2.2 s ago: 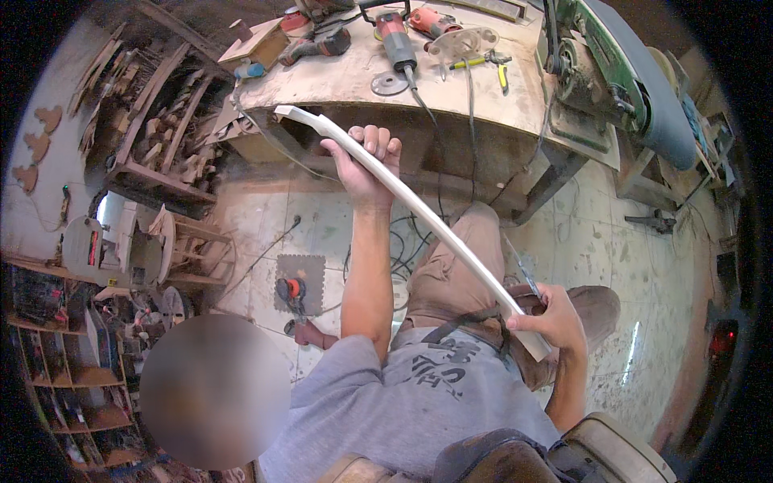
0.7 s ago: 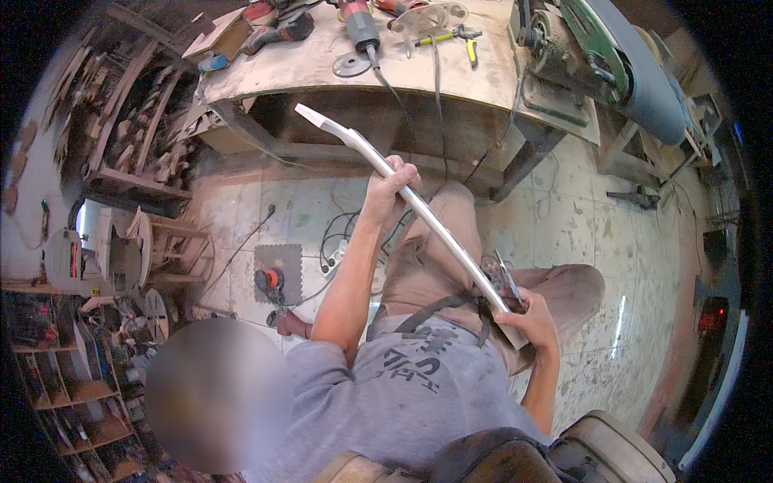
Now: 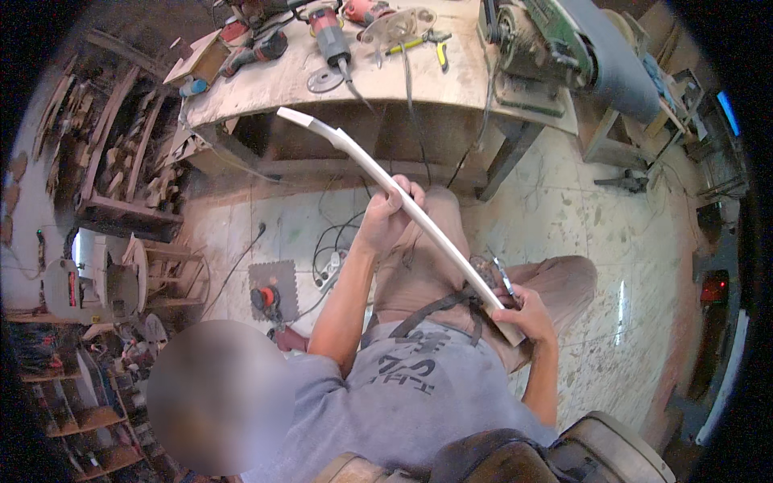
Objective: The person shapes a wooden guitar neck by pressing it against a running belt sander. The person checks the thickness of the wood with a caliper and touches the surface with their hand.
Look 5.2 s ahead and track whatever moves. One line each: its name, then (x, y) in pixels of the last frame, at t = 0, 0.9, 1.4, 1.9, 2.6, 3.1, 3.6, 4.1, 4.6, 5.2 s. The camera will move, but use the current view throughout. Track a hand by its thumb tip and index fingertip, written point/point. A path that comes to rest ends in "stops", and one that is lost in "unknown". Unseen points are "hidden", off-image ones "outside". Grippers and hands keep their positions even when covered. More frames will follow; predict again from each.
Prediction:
wooden guitar neck: (411, 208) (380, 195) (364, 163) (414, 70) (647, 40) (616, 30) (581, 4) outside outside (601, 15)
long metal caliper: (508, 286) (490, 124) (459, 90) (459, 76) stops
left hand: (391, 187)/(406, 194) (378, 191)/(393, 199) (371, 161)/(392, 170) (442, 69)/(435, 80) outside outside outside outside outside outside
right hand: (493, 316)/(495, 296) (494, 143)/(490, 127) (460, 83)/(465, 72) (593, 25)/outside (689, 82)/(692, 75) (681, 94)/(680, 80) (660, 70)/(645, 39) (623, 49)/(609, 14) (648, 64)/(630, 28) (674, 82)/(670, 57)

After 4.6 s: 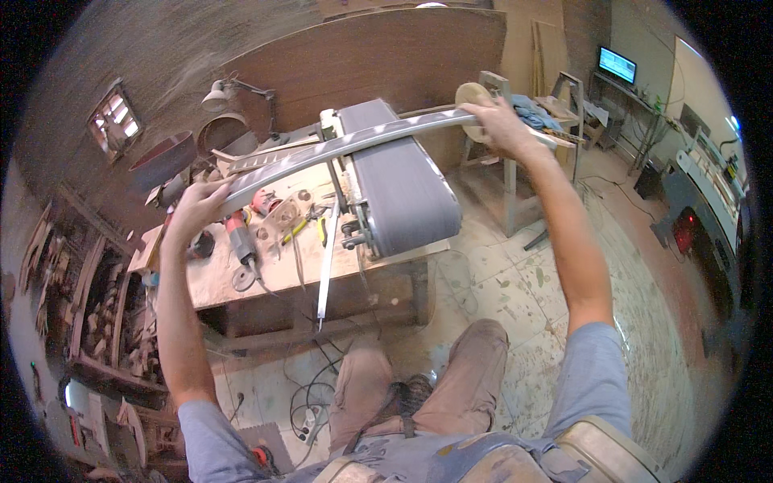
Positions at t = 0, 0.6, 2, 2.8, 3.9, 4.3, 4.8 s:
wooden guitar neck: (380, 135) (424, 122) (380, 132) (391, 127) (357, 140) (423, 173) (406, 192)
left hand: (227, 188)/(232, 182) (294, 158)/(296, 153) (224, 191)/(230, 181) (235, 188)/(239, 177) (344, 354)/(358, 340) (428, 353)/(434, 343) (349, 141)/(361, 133)
right hand: (490, 130)/(461, 107) (528, 119)/(514, 97) (478, 121)/(461, 104) (483, 113)/(472, 103) (414, 152)/(407, 132) (419, 239)/(413, 207) (412, 267)/(412, 228)

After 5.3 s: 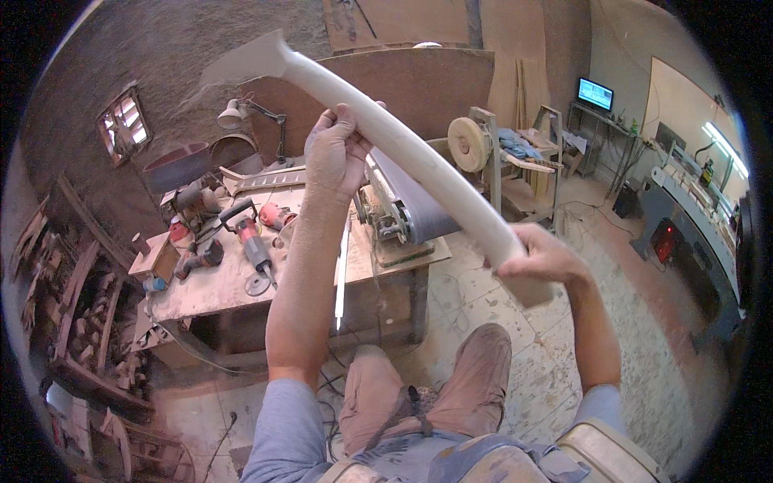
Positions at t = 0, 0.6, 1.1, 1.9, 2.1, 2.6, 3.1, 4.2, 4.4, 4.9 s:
wooden guitar neck: (399, 142) (397, 161) (368, 158) (372, 159) (392, 156) (373, 158) (353, 163) (404, 154) (378, 158) (327, 160)
left hand: (345, 104)/(358, 102) (351, 166)/(351, 155) (313, 173)/(312, 162) (316, 177)/(314, 166) (362, 168)/(356, 157) (333, 173)/(329, 161) (289, 182)/(288, 176) (368, 167)/(359, 157) (326, 177)/(320, 168) (232, 160)/(245, 154)
right hand: (499, 271)/(484, 243) (502, 157)/(491, 142) (471, 150)/(455, 132) (472, 148)/(459, 135) (498, 145)/(482, 128) (482, 143)/(468, 130) (464, 144)/(452, 138) (519, 145)/(506, 126) (495, 142)/(478, 125) (478, 193)/(468, 183)

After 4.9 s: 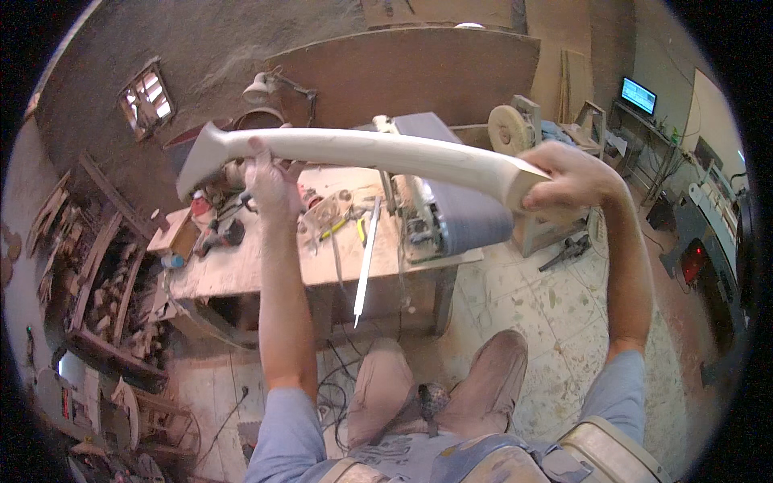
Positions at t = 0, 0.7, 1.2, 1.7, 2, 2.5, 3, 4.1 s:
wooden guitar neck: (356, 149) (331, 254) (333, 257) (344, 238) (340, 236) (342, 258) (350, 239) (359, 221)
left hand: (249, 143)/(265, 136) (276, 219)/(318, 198) (290, 204)/(320, 197) (327, 206)/(341, 202) (307, 203)/(339, 206) (316, 192)/(335, 202) (332, 178)/(339, 187) (326, 159)/(342, 170)
right hand: (526, 205)/(516, 188) (408, 370)/(399, 358) (392, 390)/(385, 346) (395, 382)/(388, 341) (382, 385)/(386, 334) (402, 388)/(387, 329) (409, 373)/(382, 302) (448, 341)/(400, 284)

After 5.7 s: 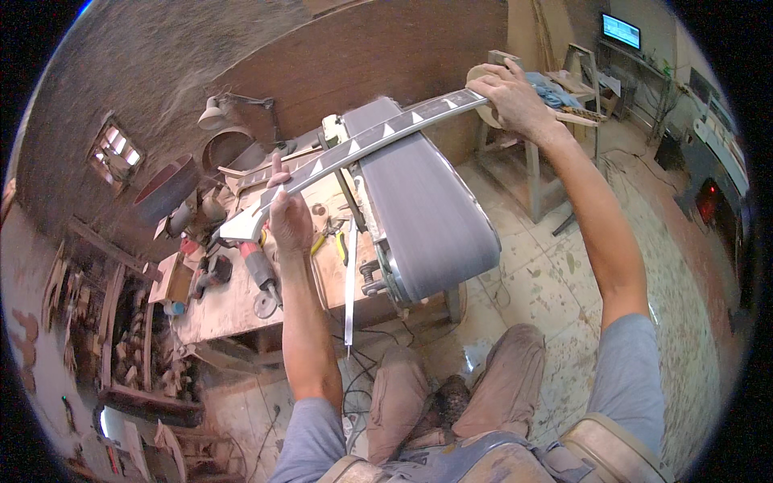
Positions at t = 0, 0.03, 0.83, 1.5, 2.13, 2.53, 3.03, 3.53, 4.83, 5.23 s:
wooden guitar neck: (356, 147) (359, 146) (376, 140) (290, 163) (318, 323) (307, 333) (286, 321) (272, 307) (267, 295) (269, 291)
left hand: (287, 193)/(288, 174) (288, 193)/(290, 173) (322, 181)/(320, 156) (179, 217)/(208, 183) (280, 304)/(311, 287) (272, 266)/(295, 257) (268, 239)/(273, 242) (269, 234)/(275, 237) (226, 228)/(247, 209) (229, 222)/(250, 208)
right hand: (496, 98)/(475, 83) (498, 97)/(477, 82) (515, 95)/(496, 78) (495, 148)/(470, 119) (403, 429)/(401, 396) (356, 441)/(342, 383) (330, 463)/(318, 382) (324, 471)/(294, 385) (358, 442)/(315, 391) (364, 449)/(320, 381)

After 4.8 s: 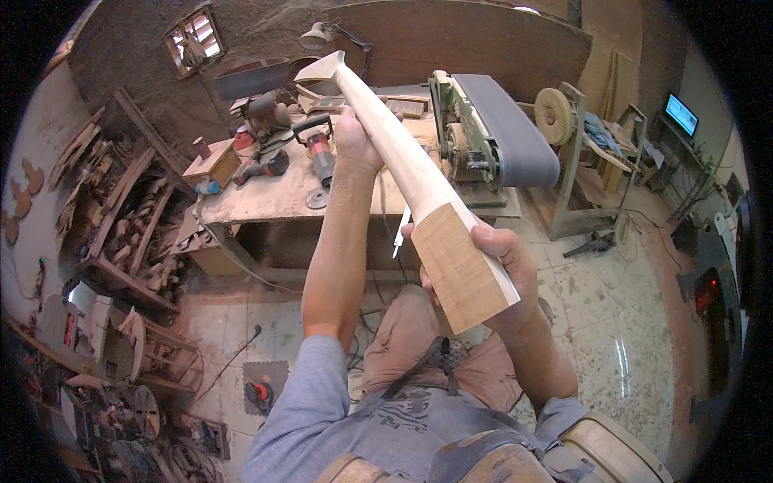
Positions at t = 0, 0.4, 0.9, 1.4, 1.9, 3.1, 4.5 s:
wooden guitar neck: (393, 142) (394, 142) (392, 147) (389, 116) (499, 52) (499, 99) (517, 102)
left hand: (345, 102)/(374, 95) (349, 100)/(376, 95) (350, 92)/(382, 91) (409, 141)/(408, 114) (418, 127)/(422, 113) (375, 94)/(379, 89) (410, 99)/(410, 94)
right hand: (483, 227)/(425, 211) (481, 241)/(424, 212) (436, 278)/(412, 241) (443, 247)/(445, 206) (551, 69)/(536, 16) (565, 131)/(543, 98) (590, 128)/(574, 104)

